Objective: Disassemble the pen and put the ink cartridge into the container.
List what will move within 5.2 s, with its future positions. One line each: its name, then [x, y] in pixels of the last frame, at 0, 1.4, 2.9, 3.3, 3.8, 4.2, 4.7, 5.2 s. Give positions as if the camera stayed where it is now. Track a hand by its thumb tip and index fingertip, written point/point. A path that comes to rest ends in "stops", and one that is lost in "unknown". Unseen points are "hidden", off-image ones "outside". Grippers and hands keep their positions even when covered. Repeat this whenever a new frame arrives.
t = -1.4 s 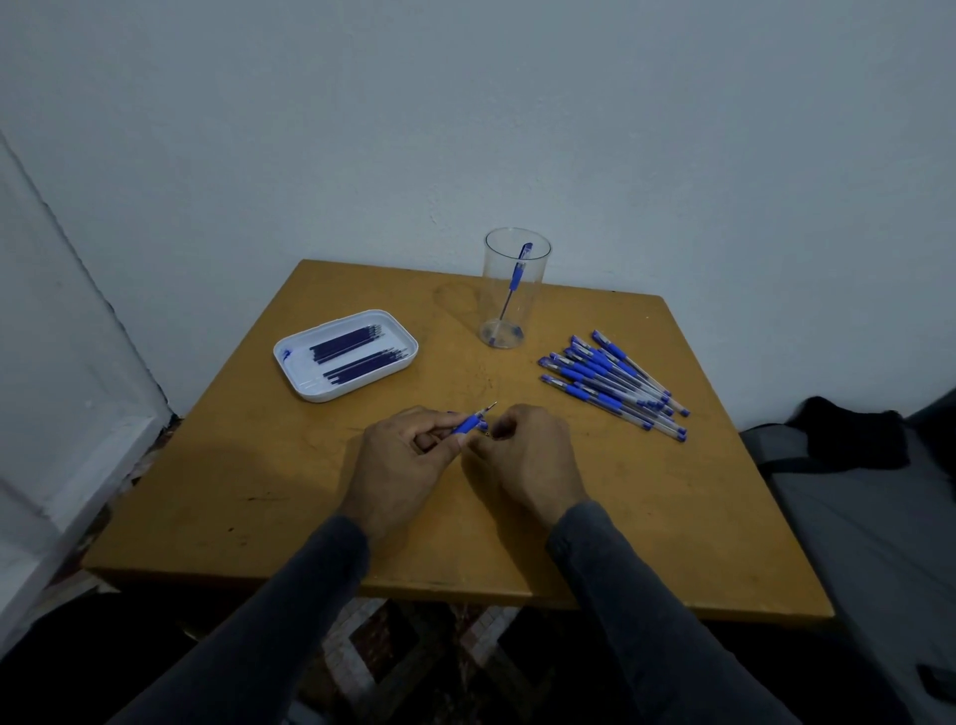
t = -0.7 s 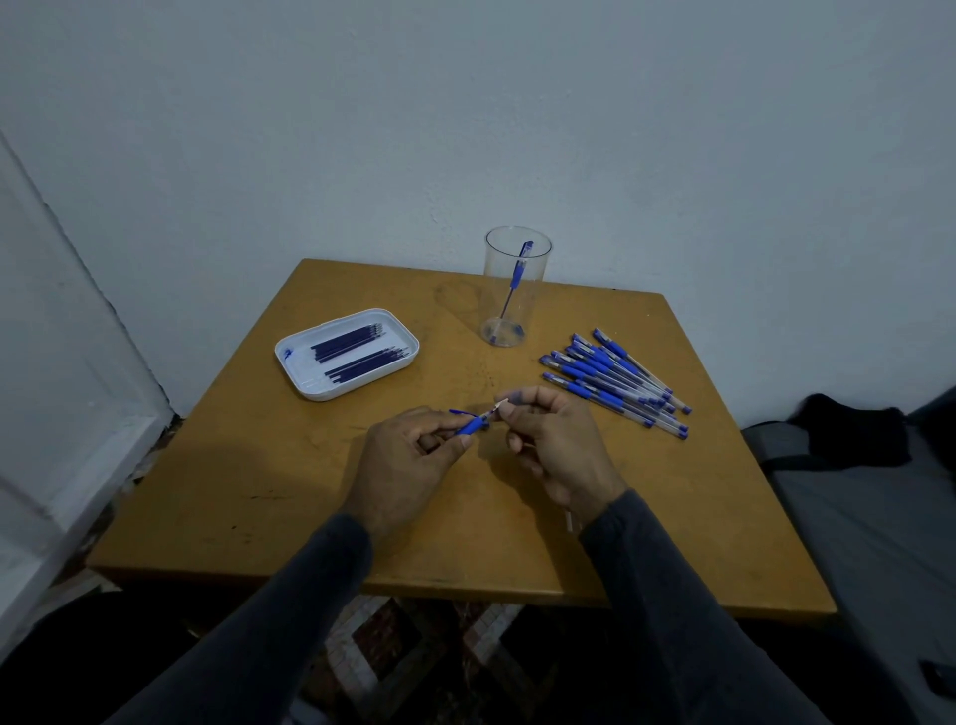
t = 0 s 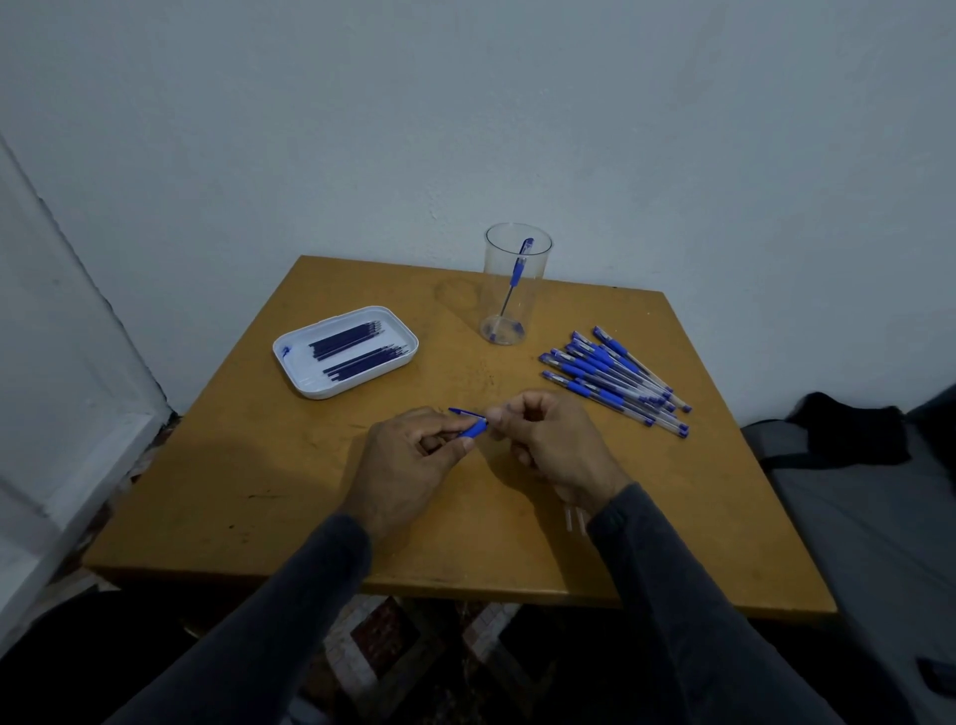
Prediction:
blue gel pen: [460, 437] [430, 410] [462, 431] [471, 412] [573, 207] [518, 269] [518, 287] [518, 287]
blue gel pen: [597, 399] [597, 399] [597, 399] [597, 399] [597, 399] [597, 399] [597, 399] [580, 386]
clear and blue pen cap: [468, 413] [470, 415] [499, 409] [505, 381] [617, 176] [587, 209] [559, 241] [538, 266]
small metal pen tip: [491, 420] [450, 376] hidden hidden hidden hidden hidden hidden
left hand: [467, 440]/[473, 415] [434, 408]/[431, 381] [462, 437]/[468, 418] [465, 428]/[466, 395] [512, 386]/[505, 353] [518, 384]/[511, 358] [518, 384]/[510, 361] [515, 402]/[510, 376]
right hand: [493, 405]/[494, 424] [486, 405]/[493, 394] [499, 408]/[501, 402] [491, 395]/[508, 371] [598, 199]/[629, 161] [531, 227]/[527, 224] [553, 236]/[545, 239] [568, 384]/[566, 376]

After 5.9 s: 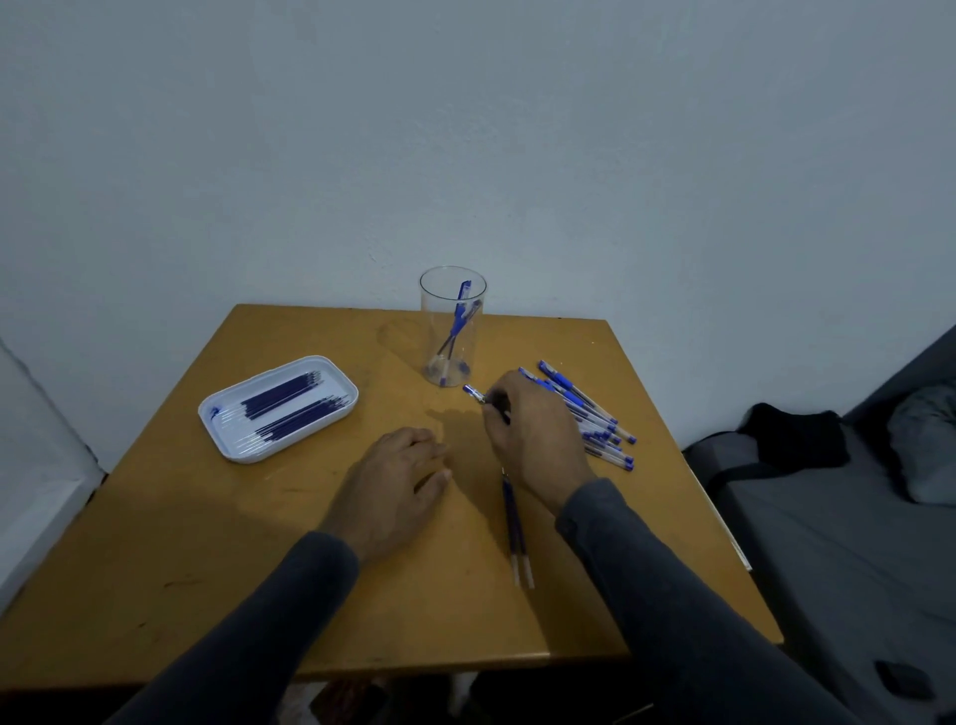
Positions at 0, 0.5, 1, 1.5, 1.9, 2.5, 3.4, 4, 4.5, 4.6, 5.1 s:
blue gel pen: [505, 411] [404, 479] [400, 491] [399, 502] [398, 503] [371, 494] stops
clear and blue pen cap: [476, 395] [428, 443] [431, 466] [432, 476] [434, 478] [439, 470] hidden hidden [425, 475] stops
small metal pen tip: hidden hidden hidden hidden hidden [409, 465] [417, 480] [415, 478] [421, 476] [417, 479] [423, 490]
left hand: [448, 464]/[447, 437] [405, 477]/[413, 465] [401, 484]/[412, 488] [398, 494]/[410, 496] [398, 496]/[410, 498] [381, 488]/[390, 461] [390, 501]/[397, 474] stops
right hand: [487, 401]/[489, 392] [412, 452]/[419, 446] [421, 465]/[420, 465] [424, 475]/[421, 474] [427, 477]/[423, 476] [436, 465]/[440, 463] [418, 469]/[418, 480] [415, 471]/[419, 476] [422, 481]/[414, 462] [420, 474]/[417, 471] [421, 486]/[429, 480]

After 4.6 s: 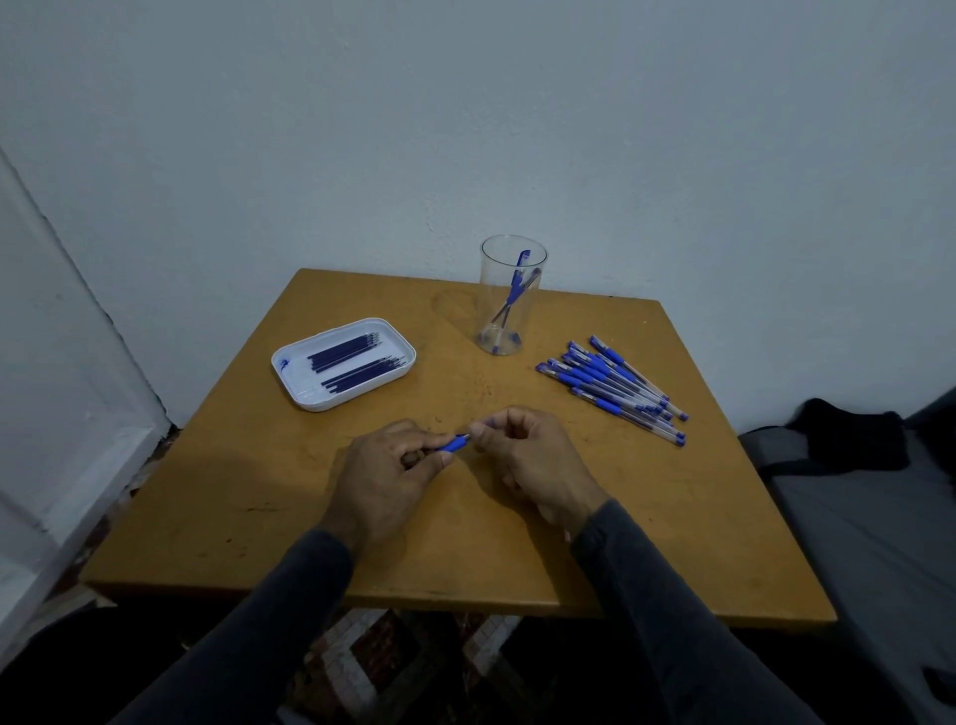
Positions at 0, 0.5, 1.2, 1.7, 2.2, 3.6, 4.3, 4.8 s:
blue gel pen: [441, 450] [437, 449] [438, 449] [435, 446] [439, 441] [259, 397] [250, 406] [309, 409]
blue ink cartridge: hidden hidden [470, 434] [572, 461] [572, 487] hidden hidden hidden
blue ink cartridge: hidden hidden hidden hidden hidden hidden [335, 385] [366, 345]
left hand: [447, 453]/[454, 429] [444, 450]/[449, 426] [442, 452]/[450, 426] [443, 444]/[447, 419] [446, 440]/[449, 415] [268, 393]/[265, 378] [254, 402]/[252, 384] [317, 409]/[313, 387]
right hand: [477, 430]/[474, 427] [476, 444]/[482, 439] [478, 430]/[466, 436] [577, 396]/[573, 401] [576, 430]/[573, 441] [361, 357]/[352, 355] [340, 382]/[332, 375] [379, 337]/[358, 347]

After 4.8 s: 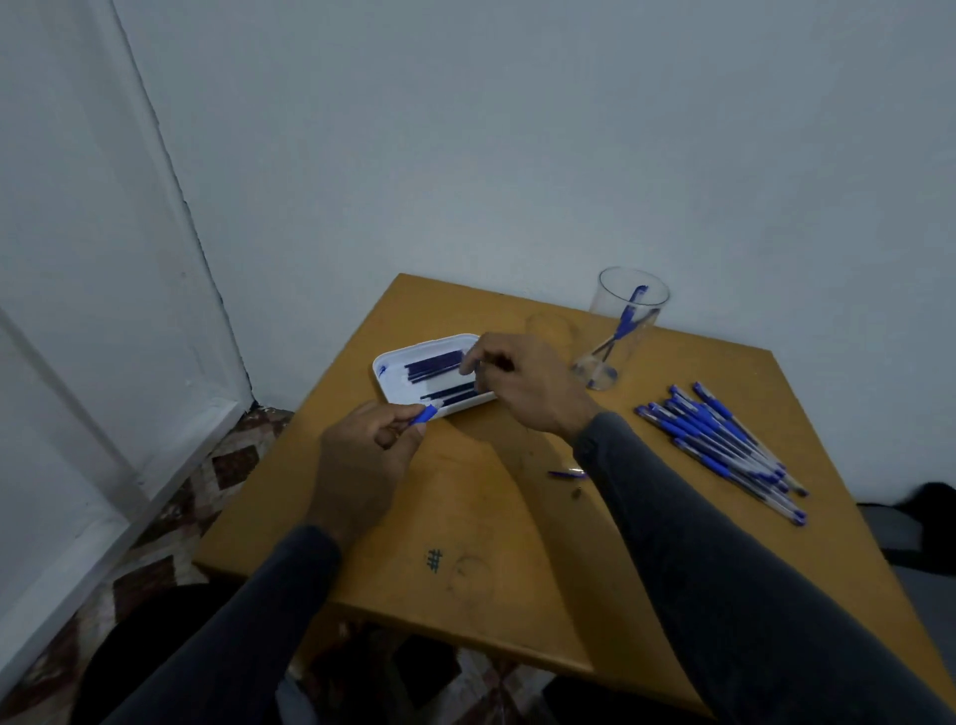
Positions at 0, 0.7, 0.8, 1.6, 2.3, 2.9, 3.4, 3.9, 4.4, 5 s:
blue gel pen: [412, 425] [552, 480] [552, 482] [555, 486] [559, 489] [555, 483] [555, 485] [555, 489] stops
small metal pen tip: [577, 493] [577, 493] [577, 493] hidden hidden hidden [607, 470] [618, 468] [622, 467] [603, 480]
blue ink cartridge: [475, 368] [644, 441] [649, 443] [647, 448] [629, 458] [589, 469] [594, 470] [596, 473] [598, 474] hidden
left hand: [420, 426]/[418, 403] [564, 484]/[570, 457] [563, 486]/[569, 459] [562, 493]/[575, 465] [566, 495]/[580, 469] [559, 488]/[567, 457] [561, 492]/[571, 465] stops
right hand: [489, 362]/[467, 369] [635, 443]/[626, 450] [640, 443]/[627, 450] [644, 444]/[630, 452] [608, 459]/[596, 467] [601, 477]/[589, 472] [613, 466]/[608, 461] [623, 466]/[615, 462] [629, 467]/[620, 463] [609, 477]/[599, 474]

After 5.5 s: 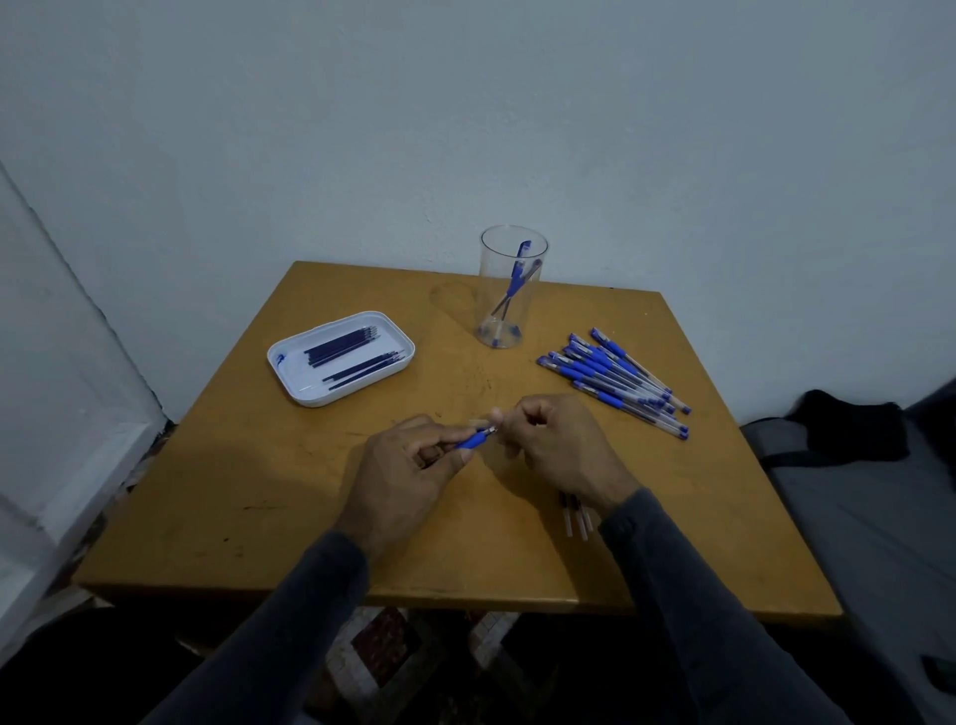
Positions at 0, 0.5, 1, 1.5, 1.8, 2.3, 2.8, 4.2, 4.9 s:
blue gel pen: [459, 447] [457, 447] [435, 422] [442, 427] [453, 434] [455, 437] [458, 440] [516, 273] [508, 291]
clear and blue pen cap: [485, 428] [485, 428] [485, 428] [504, 405] [516, 395] [494, 412] [493, 420] hidden hidden
small metal pen tip: [491, 429] [494, 426] [462, 389] [474, 397] [491, 409] hidden hidden hidden hidden
left hand: [465, 450]/[472, 422] [464, 450]/[472, 424] [439, 422]/[440, 394] [445, 431]/[448, 397] [454, 442]/[460, 412] [454, 442]/[466, 416] [453, 447]/[466, 424] [508, 386]/[501, 359] [508, 386]/[498, 362]
right hand: [492, 409]/[498, 439] [489, 427]/[484, 423] [491, 415]/[492, 385] [498, 407]/[498, 402] [521, 392]/[519, 374] [497, 411]/[491, 394] [495, 421]/[485, 401] [528, 224]/[525, 221] [575, 326]/[572, 327]

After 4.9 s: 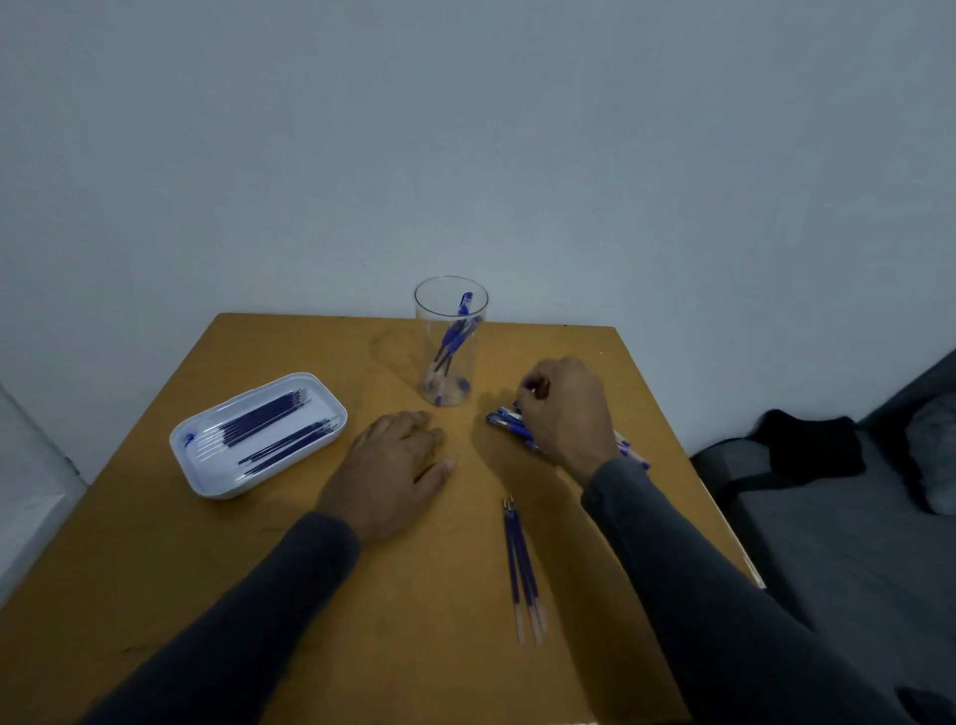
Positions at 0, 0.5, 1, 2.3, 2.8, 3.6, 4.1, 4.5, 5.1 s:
blue gel pen: [580, 472] [580, 472] [575, 478] [385, 544] [382, 544] [342, 536] [366, 550] stops
clear and blue pen cap: [538, 449] [538, 449] [525, 450] [424, 501] [426, 503] [413, 504] [397, 510] stops
left hand: [452, 456]/[443, 424] [452, 456]/[445, 423] [450, 457]/[443, 424] [386, 524]/[399, 532] [384, 523]/[399, 530] [360, 526]/[361, 490] [384, 544]/[391, 507] [382, 545]/[393, 513] [384, 546]/[394, 516]
right hand: [522, 384]/[520, 384] [540, 449]/[540, 440] [532, 456]/[536, 438] [412, 501]/[402, 506] [422, 498]/[410, 503] [404, 502]/[410, 496] [409, 477]/[411, 516] [414, 521]/[414, 472] [419, 521]/[408, 493]

